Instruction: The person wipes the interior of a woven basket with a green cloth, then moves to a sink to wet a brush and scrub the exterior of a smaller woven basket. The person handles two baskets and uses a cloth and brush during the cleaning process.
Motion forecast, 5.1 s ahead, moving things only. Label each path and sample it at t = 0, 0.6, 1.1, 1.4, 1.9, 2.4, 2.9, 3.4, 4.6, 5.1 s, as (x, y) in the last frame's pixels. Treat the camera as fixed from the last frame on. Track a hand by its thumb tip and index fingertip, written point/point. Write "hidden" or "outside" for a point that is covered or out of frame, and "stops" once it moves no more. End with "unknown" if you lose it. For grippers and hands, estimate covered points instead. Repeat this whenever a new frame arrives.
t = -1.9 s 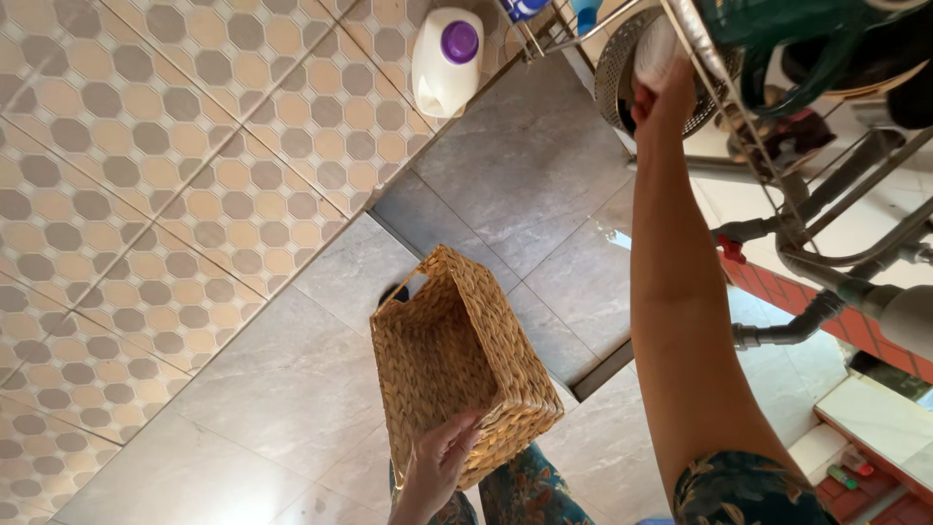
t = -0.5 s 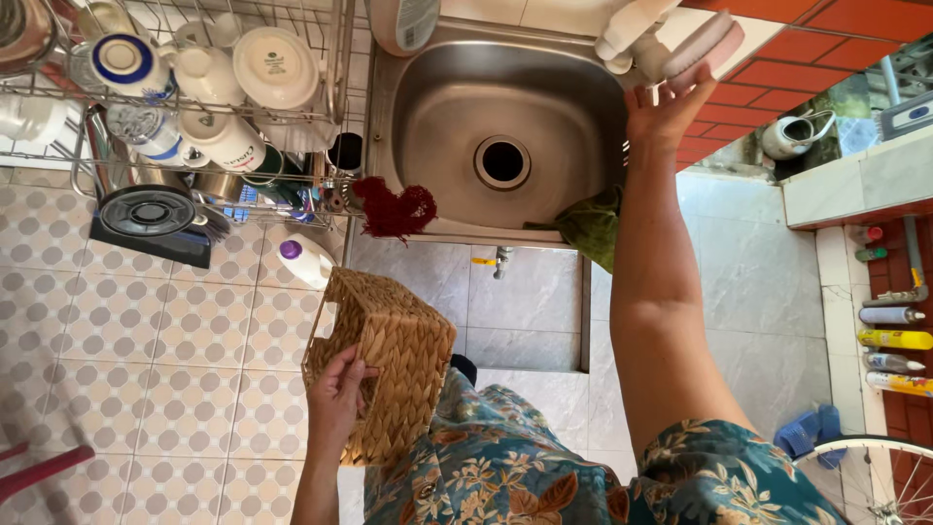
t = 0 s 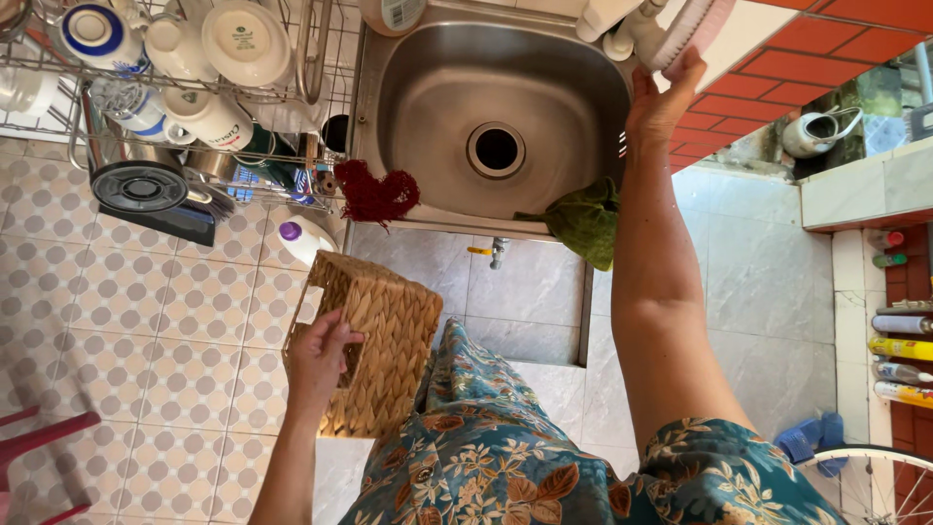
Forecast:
small woven basket: (364, 344) (405, 341) (441, 324) (439, 318) (429, 332) (425, 326) (421, 331) (421, 322) (417, 321) (426, 322)
pink oval scrub brush: (691, 32) (666, 31) (646, 43) (569, 100) (551, 112) (555, 82) (576, 130) (571, 90) (658, 32) (680, 29)
left hand: (345, 326)/(348, 311) (395, 305)/(402, 293) (446, 282)/(455, 273) (449, 287)/(457, 280) (435, 295)/(444, 289) (433, 297)/(441, 288) (427, 300)/(435, 289) (430, 299)/(433, 284) (431, 300)/(429, 280) (440, 298)/(439, 274)
right hand: (706, 59)/(695, 45) (658, 50)/(667, 38) (617, 74)/(667, 39) (577, 129)/(553, 126) (570, 140)/(534, 126) (580, 95)/(538, 90) (605, 149)/(556, 139) (556, 121)/(557, 98) (652, 57)/(667, 36) (659, 53)/(669, 47)

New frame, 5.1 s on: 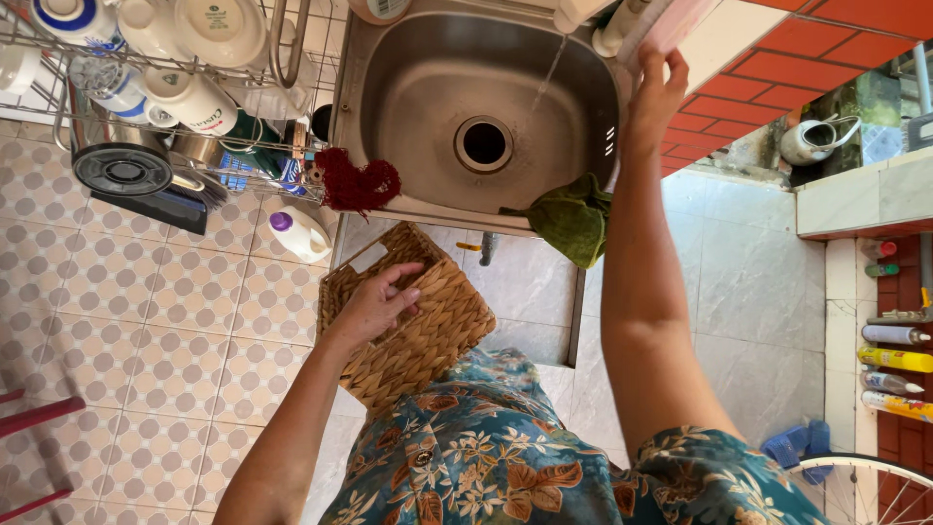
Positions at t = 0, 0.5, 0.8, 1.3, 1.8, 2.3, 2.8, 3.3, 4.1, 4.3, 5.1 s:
small woven basket: (405, 315) (418, 308) (413, 311) (397, 311) (409, 317) (408, 318) (371, 337) (379, 355) (571, 511) outside outside
pink oval scrub brush: (665, 26) (483, 161) (475, 174) (475, 174) (475, 174) (473, 171) (700, 364) (611, 480) outside outside outside
left hand: (419, 292)/(420, 268) (442, 288)/(443, 263) (426, 291)/(429, 271) (421, 295)/(422, 277) (426, 298)/(428, 281) (424, 309)/(429, 302) (371, 322)/(378, 323) (395, 334)/(401, 334) (584, 512)/(591, 505) outside outside
right hand: (646, 51)/(657, 45) (487, 185)/(511, 163) (575, 65)/(611, 50) (639, 53)/(660, 39) (605, 57)/(663, 12) (452, 179)/(471, 143) (633, 325)/(677, 286) (586, 473)/(608, 427) outside outside outside

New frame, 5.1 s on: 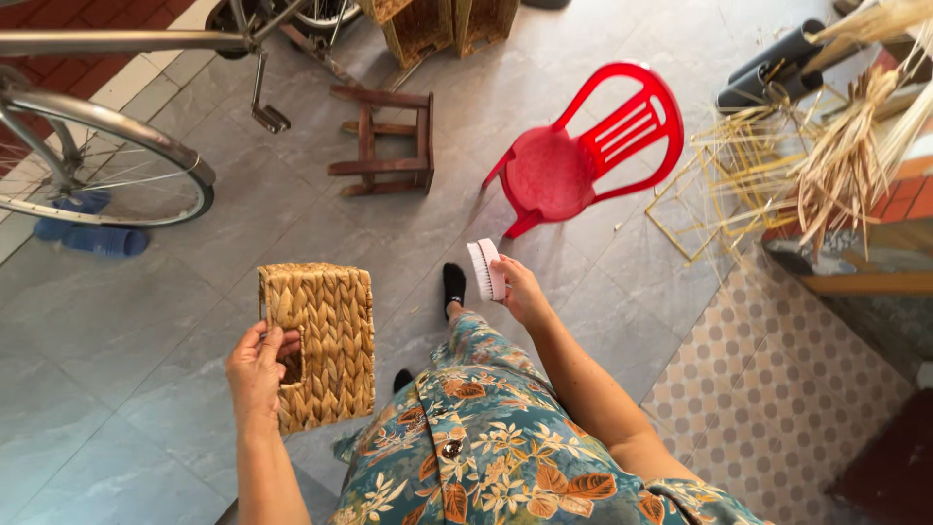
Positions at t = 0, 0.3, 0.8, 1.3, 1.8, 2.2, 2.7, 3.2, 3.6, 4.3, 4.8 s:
small woven basket: (316, 344) (338, 258) (341, 162) (348, 100) (369, 98) (366, 101) (361, 89) stops
pink oval scrub brush: (485, 270) (485, 172) (441, 79) outside outside (330, 6) (318, 21) (335, 10) outside (336, 14) (323, 12)
red plastic chair: (576, 163) (576, 163) (576, 163) (576, 163) (576, 163) (576, 163) (526, 166) (481, 169) (482, 167) (457, 152) (453, 149)
left hand: (279, 328)/(278, 318) (302, 243)/(302, 233) (313, 140)/(314, 134) (337, 65)/(340, 67) (374, 61)/(372, 66) (366, 64)/(362, 62) (412, 219)/(416, 225) (458, 212)/(467, 221) (470, 220)/(477, 228) (445, 231)/(447, 239) (366, 228)/(358, 235)
right hand: (498, 261)/(494, 253) (498, 162)/(486, 166) (456, 80)/(445, 90) outside/(412, 1) outside (355, 20)/(336, 12) (335, 21)/(321, 9) (336, 8)/outside (343, 5)/outside (349, 12)/outside (330, 11)/outside

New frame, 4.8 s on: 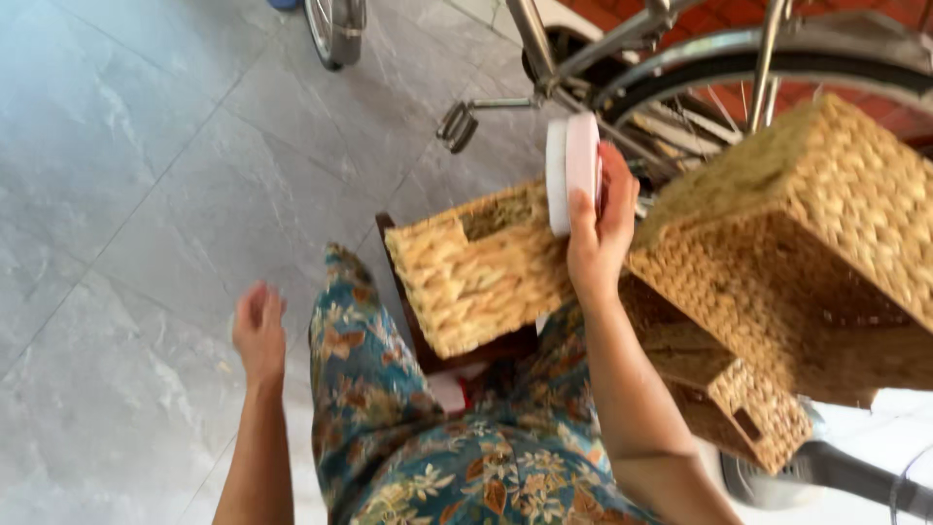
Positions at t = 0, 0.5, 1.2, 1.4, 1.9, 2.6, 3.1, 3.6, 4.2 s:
small woven basket: (488, 265) (512, 298) (421, 348) (401, 346) (479, 343) (476, 326) (469, 331) (463, 323) (476, 320)
pink oval scrub brush: (573, 174) (616, 252) (564, 338) (547, 344) (666, 326) (606, 356) (607, 357) (605, 356) (385, 353)
left hand: (272, 294)/(264, 282) (452, 289)/(441, 305) (559, 311)/(519, 306) (523, 296)/(483, 301) (325, 299)/(322, 321) (386, 278)/(389, 276) (547, 298)/(549, 280) (515, 264)/(514, 269) (359, 270)/(368, 281)
right hand: (583, 187)/(604, 149) (626, 280)/(647, 230) (588, 361)/(573, 324) (579, 359)/(554, 321) (696, 357)/(670, 305) (630, 375)/(629, 339) (626, 379)/(624, 345) (625, 376)/(621, 342) (392, 379)/(396, 345)

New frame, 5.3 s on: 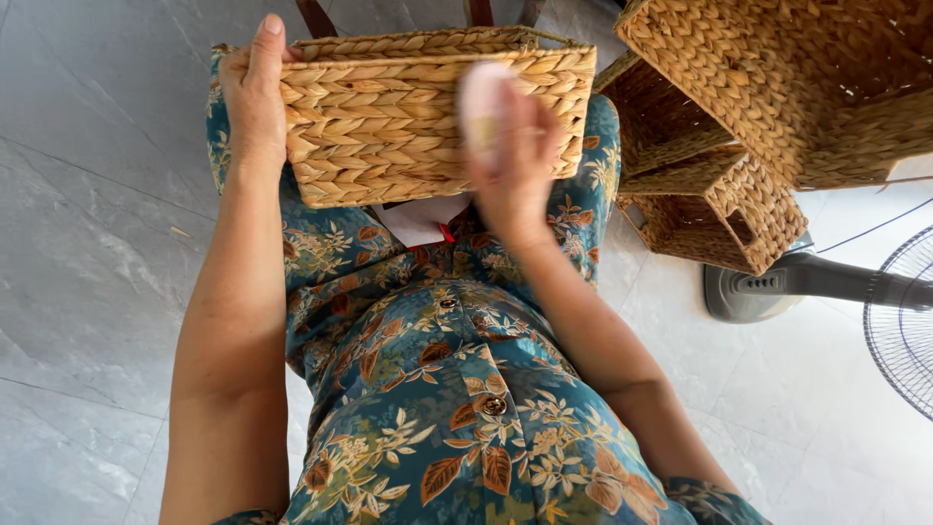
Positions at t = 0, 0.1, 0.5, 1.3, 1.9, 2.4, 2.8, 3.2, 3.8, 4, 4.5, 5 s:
pink oval scrub brush: (488, 117) (428, 128) (579, 107) (577, 128) (507, 168) (489, 188) (532, 178) (587, 165) (540, 167) (470, 166) (465, 110) (388, 129)
left hand: (265, 30)/(289, 74) (261, 31)/(283, 74) (263, 33)/(288, 72) (253, 34)/(270, 76) (245, 21)/(256, 50) (253, 34)/(275, 76) (250, 30)/(268, 59) (255, 33)/(275, 80) (257, 28)/(283, 70) (257, 33)/(283, 73) (253, 35)/(288, 69) (273, 39)/(297, 82)
right hand: (480, 144)/(508, 91) (425, 170)/(448, 106) (551, 129)/(612, 81) (543, 154)/(597, 99) (496, 205)/(533, 151) (481, 222)/(514, 167) (515, 207)/(563, 158) (552, 191)/(608, 145) (518, 193)/(571, 146) (471, 200)/(493, 139) (455, 149)/(493, 85) (393, 175)/(404, 103)

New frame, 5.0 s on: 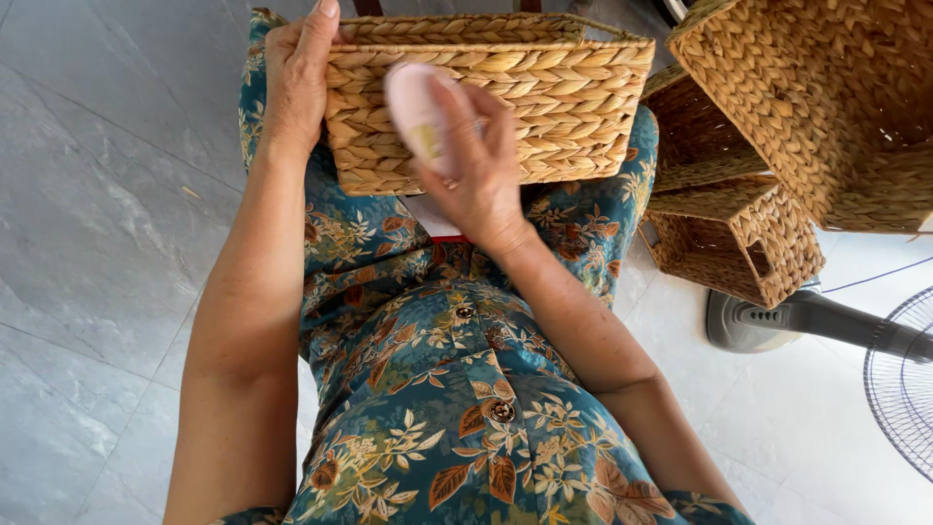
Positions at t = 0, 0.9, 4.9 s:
pink oval scrub brush: (427, 118) (436, 100) (584, 177)
left hand: (322, 10)/(338, 57) (324, 8)/(358, 49) outside
right hand: (425, 166)/(449, 93) (424, 141)/(453, 66) (564, 204)/(609, 155)

